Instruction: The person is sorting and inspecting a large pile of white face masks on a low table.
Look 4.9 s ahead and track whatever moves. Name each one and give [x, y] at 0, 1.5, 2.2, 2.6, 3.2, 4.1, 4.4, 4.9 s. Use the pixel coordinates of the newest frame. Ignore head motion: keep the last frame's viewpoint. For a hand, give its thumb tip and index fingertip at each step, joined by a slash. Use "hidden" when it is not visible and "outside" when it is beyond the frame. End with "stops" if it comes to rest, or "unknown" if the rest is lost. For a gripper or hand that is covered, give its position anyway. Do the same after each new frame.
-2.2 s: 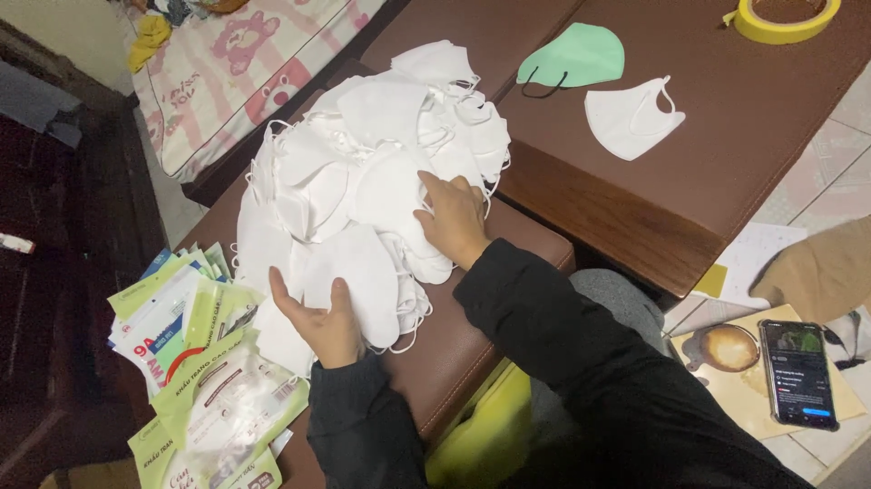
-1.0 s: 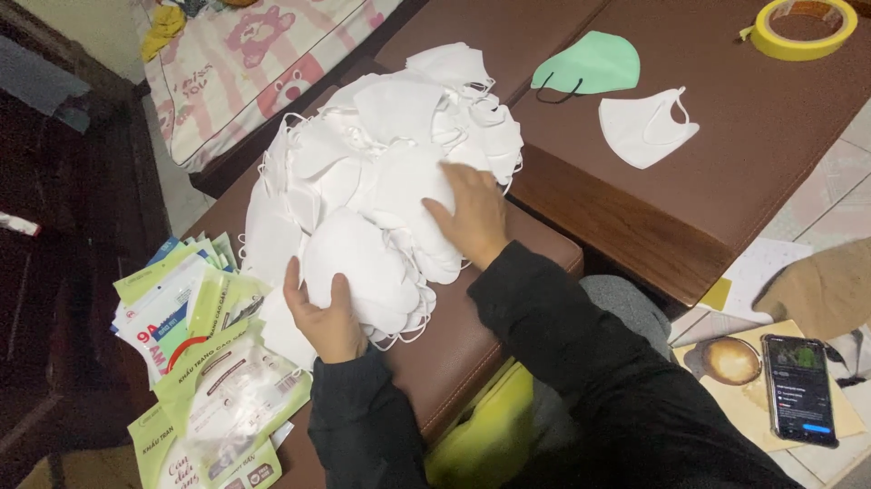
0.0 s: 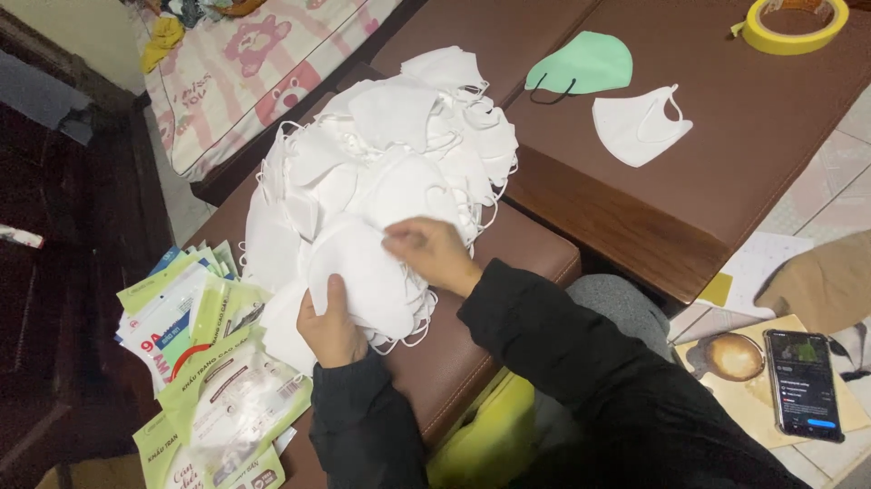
white face mask: hidden [410, 190] [408, 182] [355, 263] [352, 269] hidden hidden hidden
white face mask: hidden hidden hidden [408, 198] [408, 198] [374, 225] [357, 265] [352, 262]
left hand: [330, 275]/[328, 273] [329, 274]/[328, 273] [326, 277]/[323, 273] [338, 275]/[323, 267] [332, 276]/[284, 265] [317, 274]/[313, 263] [342, 284]/[317, 271] [345, 288]/[334, 268]
right hand: [392, 242]/[391, 228] [406, 228]/[403, 207] [436, 185]/[438, 176] [384, 254]/[384, 238] [438, 211]/[443, 174] [425, 205]/[428, 205] [422, 214]/[427, 198] [444, 205]/[445, 178]

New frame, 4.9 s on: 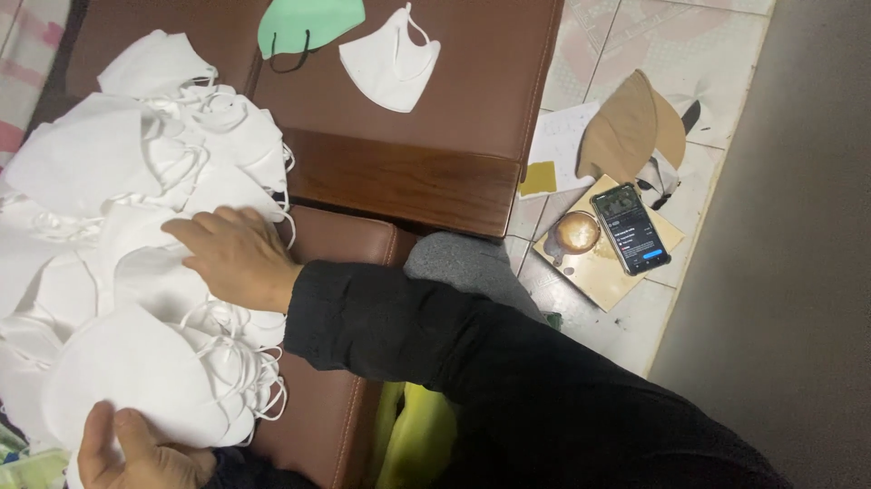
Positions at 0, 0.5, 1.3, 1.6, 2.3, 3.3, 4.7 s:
white face mask: [166, 278] [166, 278] [121, 382] [111, 391] hidden hidden hidden
white face mask: hidden hidden [157, 256] [145, 261] [141, 365] hidden hidden
white face mask: hidden hidden hidden hidden hidden [165, 260] [167, 323]
left hand: [129, 421]/[97, 409] [129, 421]/[98, 408] [89, 437]/[119, 418] [131, 416]/[92, 434] [148, 419]/[122, 404] [113, 423]/[99, 390] [110, 425]/[100, 417]
right hand: [193, 259]/[171, 230] [197, 280]/[191, 265] [157, 339]/[155, 324] [174, 241]/[166, 227] [155, 331]/[154, 320] [215, 278]/[200, 231] [150, 293]/[147, 278]

